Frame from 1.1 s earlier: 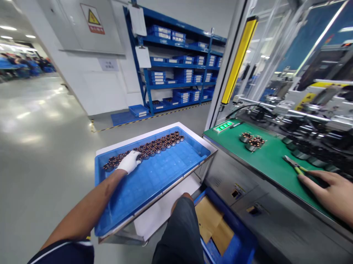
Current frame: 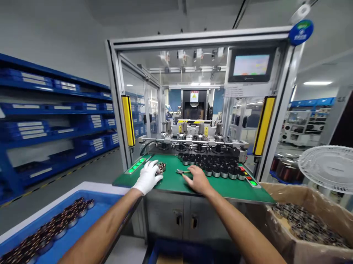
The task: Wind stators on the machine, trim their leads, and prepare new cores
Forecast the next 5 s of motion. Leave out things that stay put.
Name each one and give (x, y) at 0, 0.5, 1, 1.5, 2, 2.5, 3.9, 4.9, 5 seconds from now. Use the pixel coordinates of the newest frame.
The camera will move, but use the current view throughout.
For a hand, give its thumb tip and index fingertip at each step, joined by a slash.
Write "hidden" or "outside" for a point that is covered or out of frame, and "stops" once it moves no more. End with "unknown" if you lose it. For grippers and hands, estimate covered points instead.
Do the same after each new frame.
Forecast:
copper-wound stator: (159, 170) (178, 217) (178, 228) (185, 250) (187, 260) outside outside outside outside
left hand: (161, 175)/(159, 174) (172, 227)/(180, 218) (183, 242)/(181, 230) (188, 255)/(186, 230) (186, 262)/(184, 233) outside/(190, 235) outside/(192, 250) outside outside
right hand: (184, 174)/(185, 168) (176, 240)/(181, 236) outside (198, 252)/(199, 258) (203, 238)/(204, 257) (205, 234)/(204, 238) (199, 256)/outside outside/(196, 263) outside/(191, 259)

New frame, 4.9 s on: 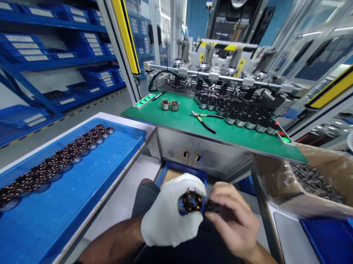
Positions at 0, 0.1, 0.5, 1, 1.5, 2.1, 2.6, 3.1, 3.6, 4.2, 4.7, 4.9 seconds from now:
copper-wound stator: (192, 201) (194, 204) (193, 199) (195, 195) (199, 184) (202, 184) (197, 210) (202, 197) (192, 186) (199, 192) (183, 181) (176, 182)
left hand: (198, 208)/(207, 197) (202, 211)/(210, 202) (200, 207)/(206, 194) (206, 209)/(199, 180) (200, 199)/(203, 176) (200, 195)/(205, 177) (190, 180)/(195, 211) (182, 184)/(189, 172) (199, 207)/(191, 167) (208, 208)/(211, 187) (183, 192)/(182, 175) (177, 189)/(173, 172)
right hand: (207, 211)/(208, 199) (203, 220)/(203, 195) (209, 208)/(203, 206) (214, 195)/(210, 201) (217, 188)/(213, 193) (217, 190)/(212, 194) (214, 203)/(208, 207) (217, 197)/(212, 196) (211, 181)/(206, 186) (208, 184)/(208, 193) (202, 126)/(205, 121) (196, 126)/(202, 115)

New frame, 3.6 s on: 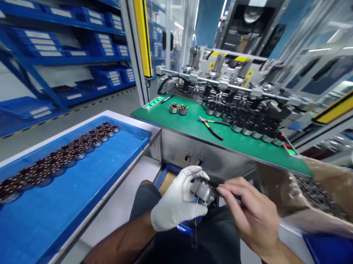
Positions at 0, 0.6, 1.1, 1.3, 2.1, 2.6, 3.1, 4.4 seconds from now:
green-handled cutting pliers: (211, 125) (211, 125) (211, 125) (209, 125) (210, 217) (209, 217) (213, 211) (212, 215)
copper-wound stator: (203, 191) (210, 198) (194, 186) (185, 186) (189, 182) (191, 184) (191, 184) (188, 192)
left hand: (209, 214)/(201, 172) (218, 215)/(221, 194) (192, 196)/(194, 180) (186, 193)/(184, 176) (189, 185)/(192, 176) (189, 189)/(192, 176) (189, 189)/(193, 176) (193, 196)/(194, 180)
right hand: (223, 188)/(219, 192) (221, 191)/(220, 200) (212, 132)/(214, 127) (204, 131)/(210, 121) (206, 231)/(205, 202) (208, 232)/(202, 198) (209, 224)/(203, 197) (210, 232)/(201, 203)

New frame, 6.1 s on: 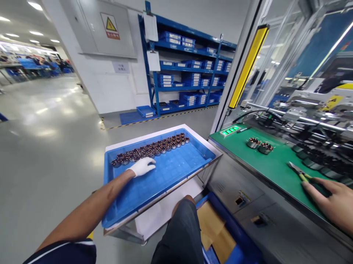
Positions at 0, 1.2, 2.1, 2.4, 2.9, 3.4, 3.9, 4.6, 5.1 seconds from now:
green-handled cutting pliers: (305, 178) (319, 183) stops
copper-wound stator: (253, 143) (256, 184) (289, 254) (287, 252) outside outside outside outside outside
left hand: (152, 164)/(151, 160) (260, 189)/(264, 187) outside outside/(303, 259) outside outside/(296, 263) outside outside outside
right hand: (300, 183)/(306, 182) (301, 198)/(302, 189) outside outside outside outside outside outside outside

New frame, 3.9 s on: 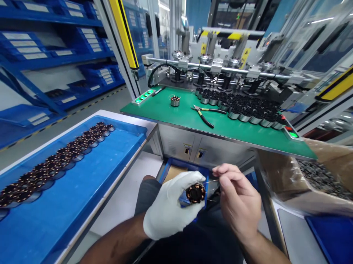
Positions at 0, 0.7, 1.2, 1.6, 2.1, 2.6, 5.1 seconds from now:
copper-wound stator: (195, 193) (194, 193) (190, 197) (194, 203) (196, 201) (199, 192) (198, 183)
left hand: (199, 197)/(202, 177) (197, 199)/(202, 187) (193, 203)/(201, 193) (200, 214)/(207, 203) (203, 210)/(209, 195) (213, 217)/(202, 184) (193, 218)/(193, 171)
right hand: (224, 177)/(223, 178) (207, 188)/(207, 194) (209, 192)/(205, 196) (206, 218)/(207, 197) (212, 215)/(204, 212) (217, 199)/(212, 206) unknown

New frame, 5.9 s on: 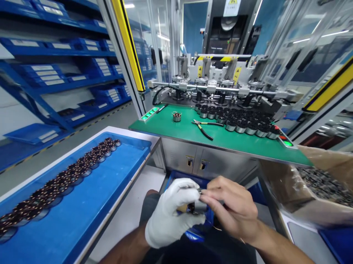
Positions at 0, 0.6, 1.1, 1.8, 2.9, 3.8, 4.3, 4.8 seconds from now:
green-handled cutting pliers: (204, 127) (202, 128) (218, 179) (202, 217) (208, 220) hidden hidden (201, 129)
copper-wound stator: (196, 205) (172, 187) (173, 188) (179, 192) (182, 196) (113, 205) (16, 237) hidden
left hand: (198, 216)/(197, 193) (176, 196)/(172, 179) (174, 191)/(171, 184) (181, 195)/(177, 188) (187, 201)/(181, 186) (117, 209)/(118, 197) (31, 231)/(26, 226) (58, 191)/(55, 181)
right hand: (207, 196)/(202, 199) (194, 133)/(201, 128) (219, 187)/(210, 168) (208, 227)/(196, 202) (213, 239)/(199, 206) unknown

